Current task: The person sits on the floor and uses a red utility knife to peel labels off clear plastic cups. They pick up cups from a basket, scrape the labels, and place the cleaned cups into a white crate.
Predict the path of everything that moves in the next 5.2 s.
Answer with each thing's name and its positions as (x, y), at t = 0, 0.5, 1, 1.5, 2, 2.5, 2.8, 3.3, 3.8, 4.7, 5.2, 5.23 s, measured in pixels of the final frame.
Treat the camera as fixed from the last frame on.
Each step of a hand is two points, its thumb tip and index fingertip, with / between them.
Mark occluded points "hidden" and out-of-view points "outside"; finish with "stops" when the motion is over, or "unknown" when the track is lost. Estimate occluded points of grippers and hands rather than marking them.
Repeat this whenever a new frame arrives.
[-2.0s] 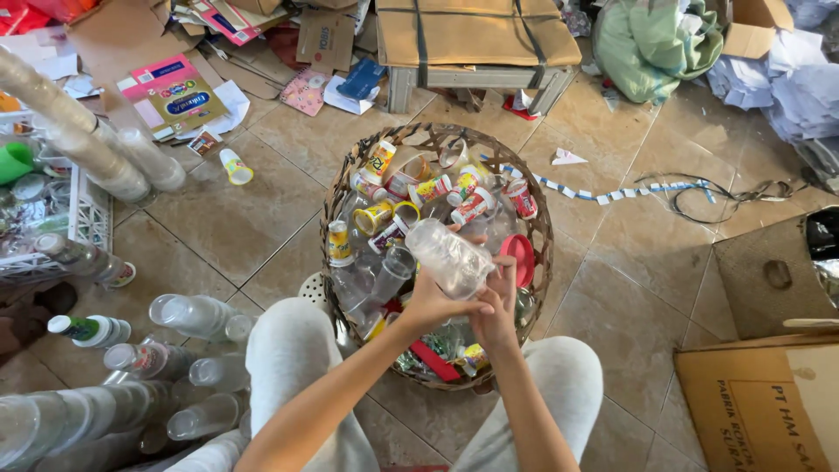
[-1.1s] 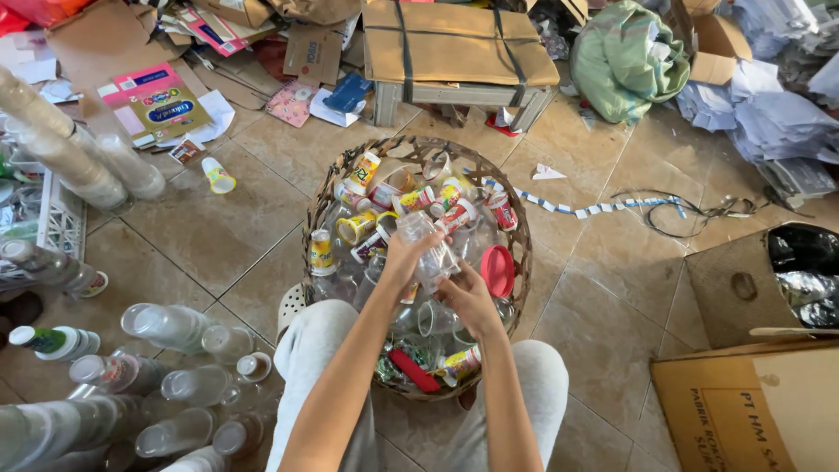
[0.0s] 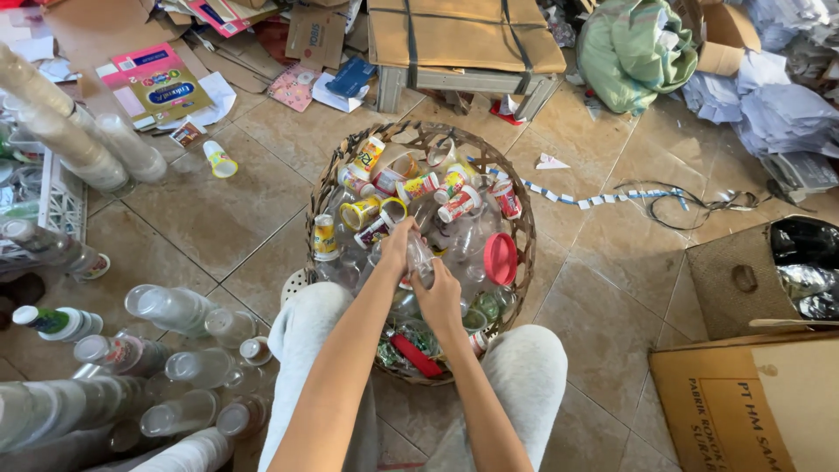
large clear plastic cup: (414, 253) (421, 254) (369, 219) (400, 219) (383, 240) (388, 238) (405, 253) (414, 253) (436, 258) (443, 274) (443, 286) (442, 287)
small clear plastic cup: (422, 266) (430, 266) (425, 317) (441, 288) (436, 291) (440, 281) hidden hidden hidden hidden hidden hidden
left hand: (419, 226)/(414, 233) (428, 230)/(423, 237) (386, 194)/(377, 191) (406, 177)/(404, 186) (385, 204)/(378, 207) (399, 217)/(374, 201) (426, 242)/(400, 212) (430, 244)/(404, 217) (458, 267)/(436, 221) (454, 277)/(456, 264) (458, 280)/(459, 268) (461, 278)/(457, 262)
right hand: (413, 273)/(425, 267) (420, 276)/(432, 273) (423, 303)/(434, 309) (423, 303)/(458, 295) (415, 304)/(458, 292) (422, 286)/(467, 273) (441, 281)/(431, 266) (442, 279)/(425, 283) (463, 281)/(448, 283) (455, 280)/(449, 254) (457, 291)/(447, 261) (455, 291)/(446, 261)

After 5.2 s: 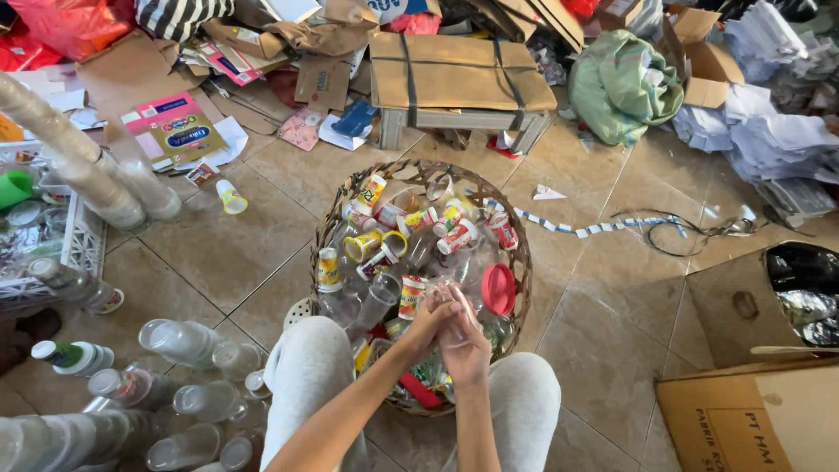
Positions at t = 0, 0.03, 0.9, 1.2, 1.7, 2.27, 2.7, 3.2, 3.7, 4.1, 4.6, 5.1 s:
large clear plastic cup: (450, 312) (449, 313) (395, 279) (389, 277) (379, 273) (366, 273) (369, 274) (396, 281) (428, 270) (427, 283) (402, 293) (390, 295)
red utility knife: (419, 389) (419, 389) (413, 380) (411, 378) (472, 373) (467, 373) (449, 349) (450, 333) (481, 348) (442, 365) (429, 368) (423, 367)
left hand: (464, 307)/(465, 295) (466, 304)/(463, 289) (402, 251)/(384, 253) (398, 248)/(381, 251) (386, 246)/(371, 247) (372, 246)/(359, 247) (375, 246)/(363, 246) (393, 258)/(379, 265) (416, 253)/(432, 240) (419, 280)/(418, 238) (390, 299)/(392, 253) (372, 296)/(375, 258)
right hand: (463, 317)/(453, 288) (462, 317)/(452, 288) (416, 395)/(419, 369) (410, 390)/(416, 371) (468, 372)/(472, 377) (461, 390)/(462, 379) (444, 366)/(445, 343) (440, 341)/(435, 327) (469, 355)/(486, 314) (439, 373)/(434, 345) (431, 374)/(415, 351) (421, 372)/(413, 349)

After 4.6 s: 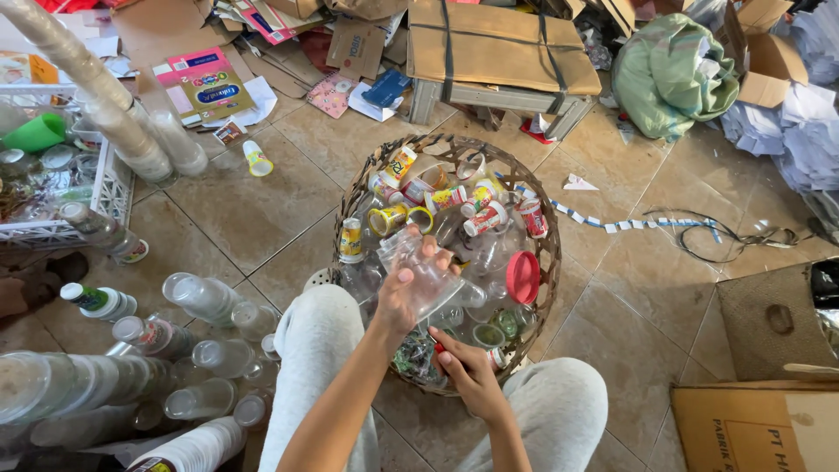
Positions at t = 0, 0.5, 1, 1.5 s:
large clear plastic cup: (421, 271) (409, 272) stops
red utility knife: (440, 349) (435, 347) (430, 339) (433, 333)
left hand: (408, 276)/(413, 230) (390, 272)/(395, 234) (384, 253)/(387, 228) (393, 256)/(392, 228)
right hand: (442, 355)/(428, 331) (433, 353)/(426, 329) (427, 346)/(422, 320) (430, 340)/(425, 314)

